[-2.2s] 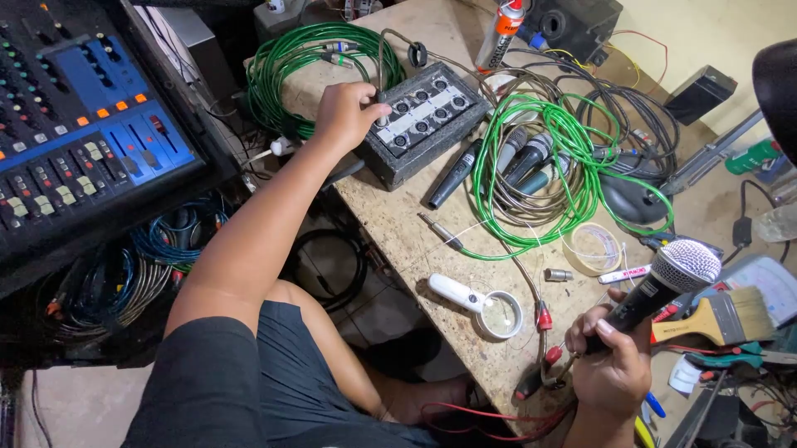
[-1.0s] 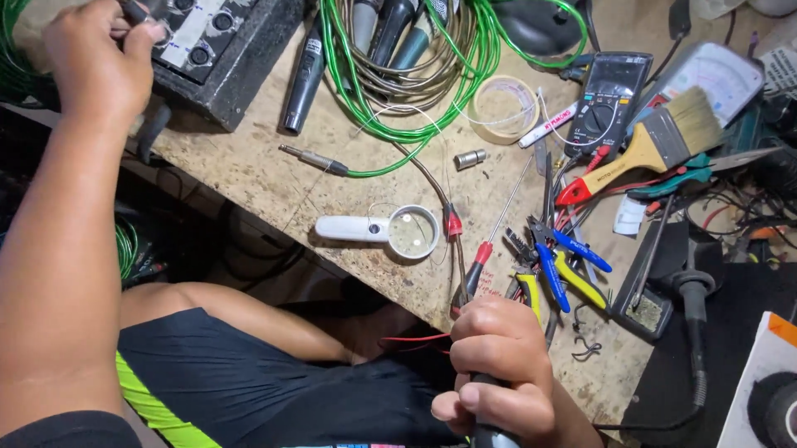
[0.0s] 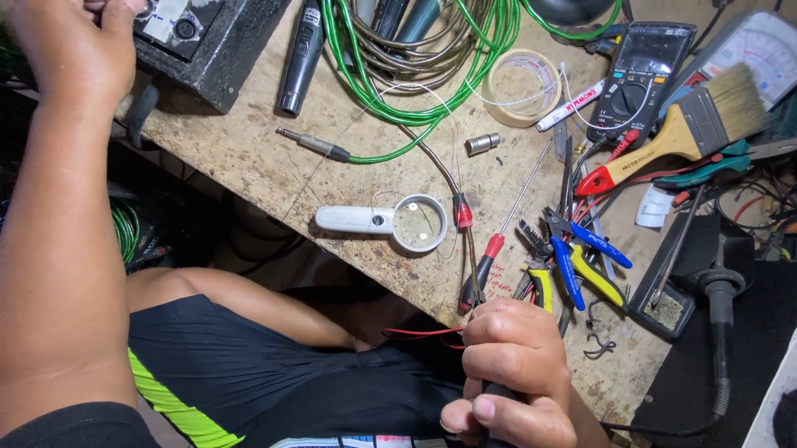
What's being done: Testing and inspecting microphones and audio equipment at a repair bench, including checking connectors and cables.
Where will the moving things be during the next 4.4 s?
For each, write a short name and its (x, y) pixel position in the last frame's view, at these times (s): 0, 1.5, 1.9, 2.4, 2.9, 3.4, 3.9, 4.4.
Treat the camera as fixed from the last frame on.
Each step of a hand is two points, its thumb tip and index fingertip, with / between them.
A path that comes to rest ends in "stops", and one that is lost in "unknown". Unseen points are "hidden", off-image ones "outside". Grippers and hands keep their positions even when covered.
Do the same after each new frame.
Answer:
black microphone with silver mesh head: (501, 408) (400, 154) (409, 144) (510, 350) (525, 381) (522, 418) stops
brown microphone cable with red connector boot: (462, 212) (485, 199) (483, 199) (490, 199) (493, 188) stops
left hand: outside/(127, 1) (403, 130)/(381, 119) (435, 184)/(388, 106) (479, 415)/(553, 401) (493, 428)/(564, 424) (487, 436)/(548, 430) (486, 439)/(551, 428) (485, 440)/(542, 433)
right hand: (451, 418)/(491, 407) (442, 220)/(429, 192) (449, 218)/(431, 184) (466, 323)/(481, 317) (476, 341)/(502, 341) (487, 355)/(495, 337) (491, 359)/(495, 339) (490, 350)/(497, 347)

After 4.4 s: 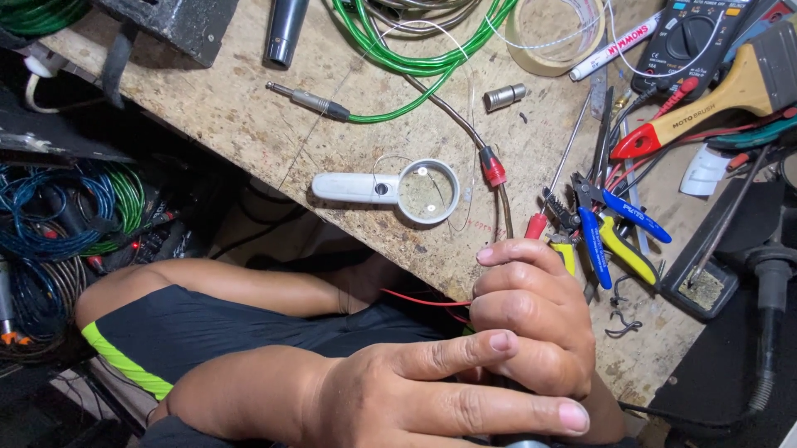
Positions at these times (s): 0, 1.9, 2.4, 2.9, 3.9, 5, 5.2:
black microphone with silver mesh head: (523, 441) (519, 395) (586, 142) (601, 112) outside outside outside
brown microphone cable with red connector boot: (493, 168) (504, 172) (521, 161) (521, 160) (513, 142) (490, 145) (513, 160)
right hand: (487, 360)/(496, 354) (460, 294)/(493, 305) (511, 179)/(532, 204) (511, 172)/(520, 186) (543, 122)/(518, 106) (505, 147)/(500, 152) (606, 108)/(582, 104)

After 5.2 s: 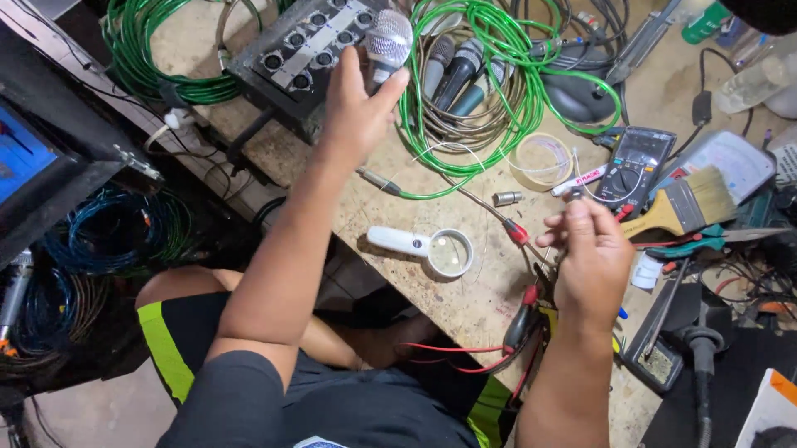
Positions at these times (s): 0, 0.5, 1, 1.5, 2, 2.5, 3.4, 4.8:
black microphone with silver mesh head: (384, 56) (339, 132) (338, 147) stops
brown microphone cable with red connector boot: (516, 231) (517, 231) (520, 234) (519, 225) (513, 227) (515, 223) (513, 209) (501, 220)
left hand: (403, 73)/(375, 57) (352, 151)/(326, 124) (423, 151)/(416, 133) (513, 144)/(510, 121) (503, 161)/(494, 131) (486, 154)/(494, 146) (487, 174)/(500, 165) (469, 202)/(480, 195)
right hand: (575, 204)/(560, 201) (622, 209)/(610, 187) (582, 215)/(589, 181) (540, 219)/(557, 197) (532, 202)/(537, 195) (527, 201)/(541, 188) (512, 213)/(526, 200) (497, 223)/(505, 209)

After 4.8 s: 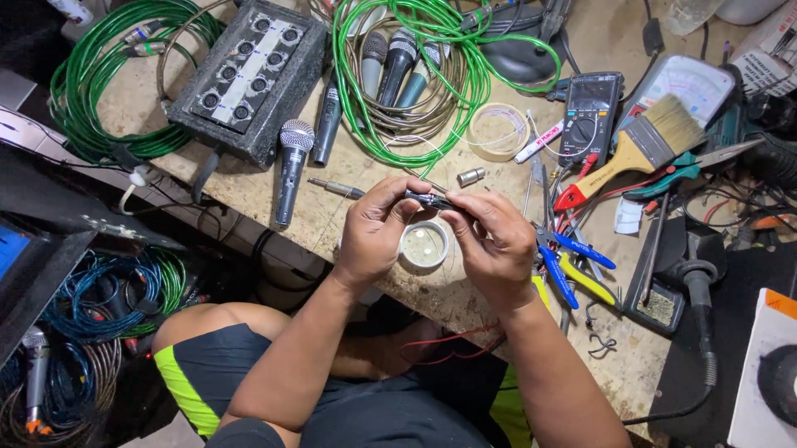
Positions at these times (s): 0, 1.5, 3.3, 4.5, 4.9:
brown microphone cable with red connector boot: (448, 205) (433, 209) (456, 201) (474, 204) (475, 204)
silver XLR connector shell: (471, 177) (471, 177) (471, 177) (446, 134) (435, 148)
left hand: (413, 195)/(425, 184) (424, 217)/(418, 180) outside (435, 120)/(451, 118) (414, 130)/(438, 130)
right hand: (443, 209)/(447, 194) (435, 220)/(438, 203) (521, 171)/(525, 155) (520, 172)/(520, 161) (515, 180)/(509, 167)

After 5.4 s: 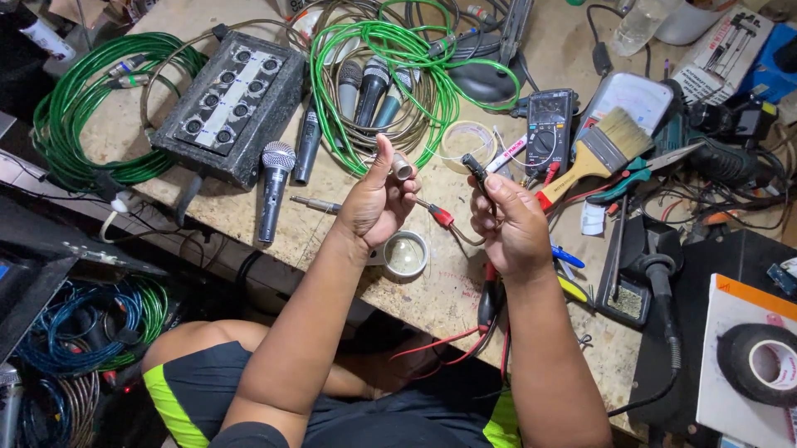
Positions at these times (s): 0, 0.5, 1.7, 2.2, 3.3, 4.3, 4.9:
silver XLR connector shell: (401, 167) (399, 168) (422, 182) (432, 189) (418, 184) (445, 210) (418, 203)
left hand: (381, 137)/(406, 164) (377, 139)/(407, 154) (431, 192)/(422, 164) (445, 205)/(433, 175) (415, 181)/(420, 169) (448, 216)/(442, 195) (425, 209)/(417, 189)
right hand: (489, 181)/(470, 177) (483, 187)/(468, 182) (448, 196)/(446, 181) (445, 200)/(448, 184) (439, 204)/(445, 193) (450, 206)/(452, 193) (428, 219)/(435, 206)

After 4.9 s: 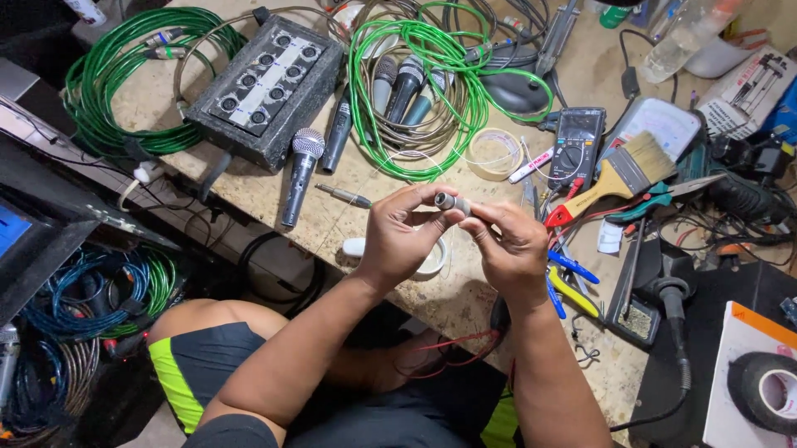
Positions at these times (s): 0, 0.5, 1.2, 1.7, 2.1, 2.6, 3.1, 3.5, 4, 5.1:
brown microphone cable with red connector boot: (479, 218) (460, 215) (453, 217) (458, 215) (468, 198) (432, 223) (439, 225) (436, 229) (433, 228) (427, 231)
silver XLR connector shell: (452, 203) (434, 208) (444, 213) (389, 190) (353, 178) (403, 215) (412, 219) (407, 221) stops
left hand: (463, 209)/(458, 188) (439, 217)/(437, 195) (452, 216)/(443, 196) (389, 186)/(395, 176) (348, 180)/(354, 167) (408, 219)/(407, 202) (419, 223)/(418, 205) (412, 226)/(413, 207) (409, 228)/(410, 210) (411, 228)/(412, 213)
right hand: (461, 219)/(469, 208) (452, 221)/(459, 211) (454, 218)/(450, 208) (469, 244)/(466, 196) (466, 209)/(463, 185) (431, 235)/(452, 218) (432, 234)/(437, 215) (431, 236)/(436, 210) (428, 236)/(433, 219) (432, 229)/(422, 238)

